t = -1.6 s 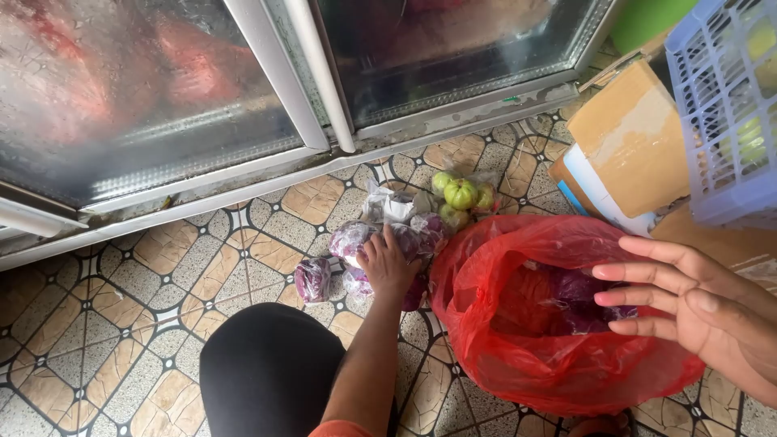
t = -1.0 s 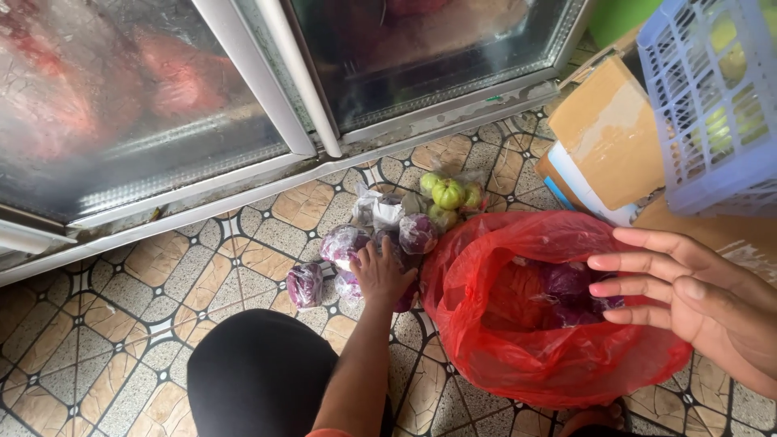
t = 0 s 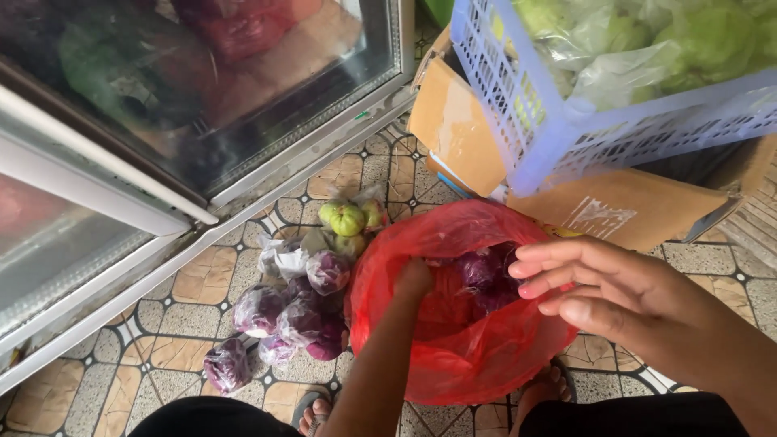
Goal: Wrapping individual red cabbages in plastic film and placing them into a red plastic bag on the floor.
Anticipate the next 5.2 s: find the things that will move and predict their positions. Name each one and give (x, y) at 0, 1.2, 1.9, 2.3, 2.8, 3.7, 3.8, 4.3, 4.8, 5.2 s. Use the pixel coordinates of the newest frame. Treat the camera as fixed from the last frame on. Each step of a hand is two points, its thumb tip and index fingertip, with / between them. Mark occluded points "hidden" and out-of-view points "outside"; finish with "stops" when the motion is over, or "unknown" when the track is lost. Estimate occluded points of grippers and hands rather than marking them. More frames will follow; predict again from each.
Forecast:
plastic-wrapped red cabbage: hidden hidden hidden (458, 290) (422, 290) (400, 292) (396, 297) (398, 298) (393, 298) (394, 305)
left hand: (425, 273)/(420, 262) (382, 252)/(391, 248) (405, 273)/(394, 256) (464, 318)/(440, 273) (431, 348)/(399, 236) (354, 325)/(358, 272) (375, 335)/(367, 287) (325, 291)/(332, 278) (344, 292)/(354, 297) (388, 316)/(356, 308)
right hand: (561, 307)/(519, 260) (574, 320)/(531, 270) (565, 304)/(526, 262) (538, 283)/(506, 246) (474, 346)/(448, 199) (404, 340)/(400, 225) (401, 342)/(395, 232) (396, 349)/(387, 247) (397, 347)/(401, 241) (395, 352)/(393, 252)

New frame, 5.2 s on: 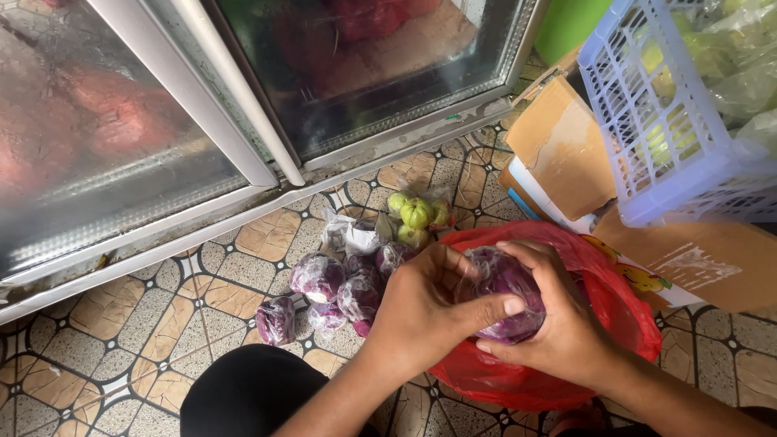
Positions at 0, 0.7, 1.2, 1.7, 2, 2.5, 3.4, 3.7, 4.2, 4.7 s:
plastic-wrapped red cabbage: (503, 295) (503, 292) (494, 305) (494, 342) (501, 347) (515, 324) (544, 277) (546, 273) (548, 277) (539, 283)
left hand: (512, 301)/(473, 288) (494, 284)/(469, 275) (450, 244)/(461, 261) (471, 247)/(477, 261) (489, 265)/(493, 278) (478, 271)/(468, 288) (535, 308)/(498, 299) (486, 282)/(478, 294) (474, 274)/(467, 284) (476, 275)/(478, 271)
right hand: (480, 342)/(504, 246) (483, 338)/(508, 244) (478, 351)/(493, 261) (479, 391)/(487, 298) (492, 407)/(502, 308) (508, 385)/(519, 265) (534, 336)/(567, 231) (531, 330)/(573, 228) (534, 333)/(575, 228) (518, 336)/(564, 233)

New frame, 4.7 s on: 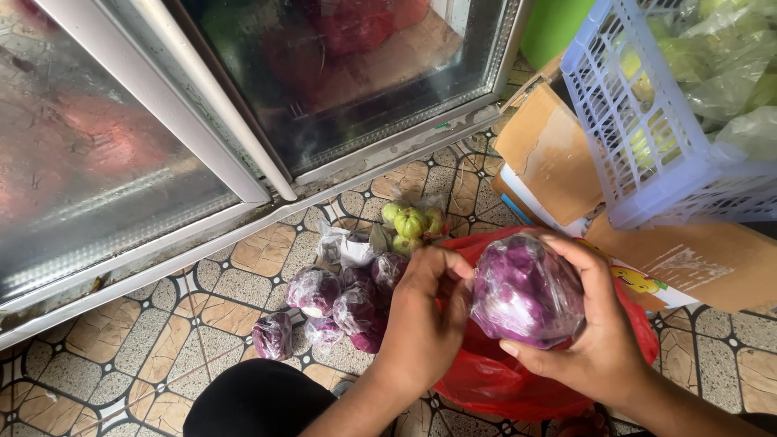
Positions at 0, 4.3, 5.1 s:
plastic-wrapped red cabbage: (527, 293) (286, 332) (286, 332)
left hand: (465, 286)/(466, 282) (307, 247)/(277, 231) (562, 345)/(535, 325)
right hand: (508, 347)/(549, 242) (690, 263)/(646, 257) (766, 408)/(752, 376)

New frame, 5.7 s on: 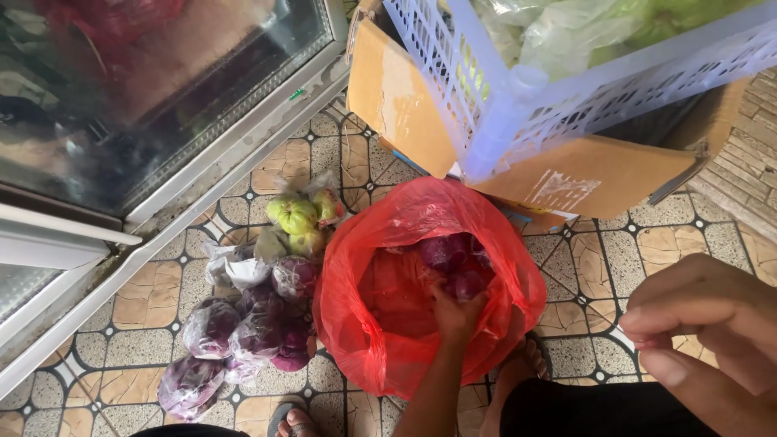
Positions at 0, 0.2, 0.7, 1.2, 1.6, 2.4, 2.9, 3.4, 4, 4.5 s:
plastic-wrapped red cabbage: (464, 286) (448, 282) (421, 294) (389, 374) (379, 373) (357, 362) (344, 341) (370, 339) (364, 361) (349, 419)
left hand: (486, 291)/(448, 280) (463, 286)/(427, 283) (363, 308)/(412, 258) (316, 377)/(394, 300) outside/(286, 375) outside/(280, 409) outside/(315, 281) (335, 426)/(277, 344) outside outside/(217, 382)
right hand: (651, 358)/(626, 329) (633, 346)/(609, 323) (479, 331)/(465, 242) outside/(362, 290) outside/(369, 277) (383, 408)/(385, 247) (400, 408)/(392, 278) (421, 381)/(404, 238) (400, 433)/(404, 245) outside/(389, 272)

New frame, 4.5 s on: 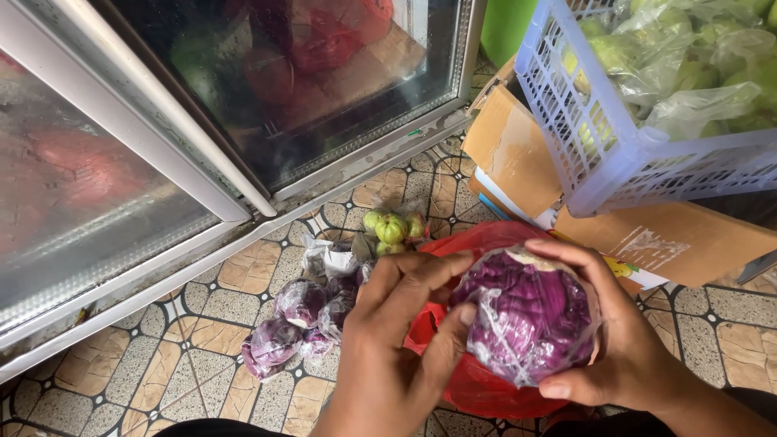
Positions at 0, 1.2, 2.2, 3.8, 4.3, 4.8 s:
plastic-wrapped red cabbage: (528, 314) (517, 342) (520, 306) (211, 409) (235, 396) (236, 394)
left hand: (470, 309)/(468, 255) (456, 295)/(450, 293) (463, 325)/(457, 241) (214, 406)/(195, 432) (238, 374)/(230, 430) (218, 350)/(184, 383)
right hand: (546, 384)/(533, 250) (533, 408)/(513, 279) (580, 312)/(496, 263) (485, 258)/(461, 277) unknown

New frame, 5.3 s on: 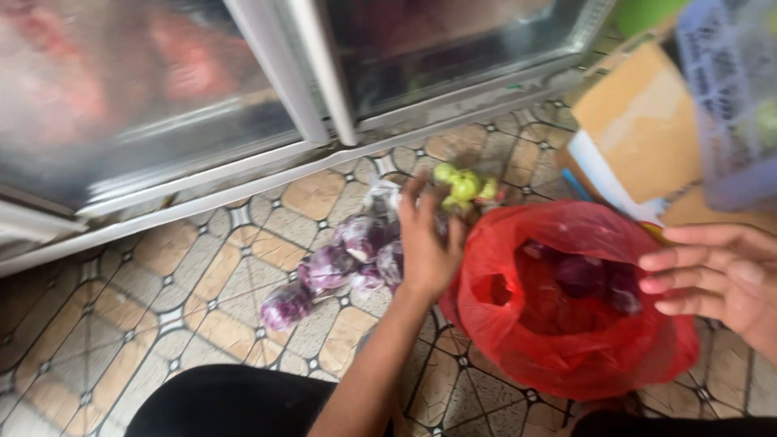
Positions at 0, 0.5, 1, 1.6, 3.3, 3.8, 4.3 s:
plastic-wrapped red cabbage: hidden hidden hidden (497, 288) (707, 208) (740, 208) (704, 223)
left hand: (453, 216)/(450, 190) (495, 318)/(488, 306) (467, 300)/(452, 287) (513, 307)/(491, 278) unknown
right hand: (729, 266)/(673, 235) outside/(747, 298) outside (696, 312)/(662, 269) (711, 232)/(690, 167) (753, 219)/(725, 166) (705, 263)/(714, 178)

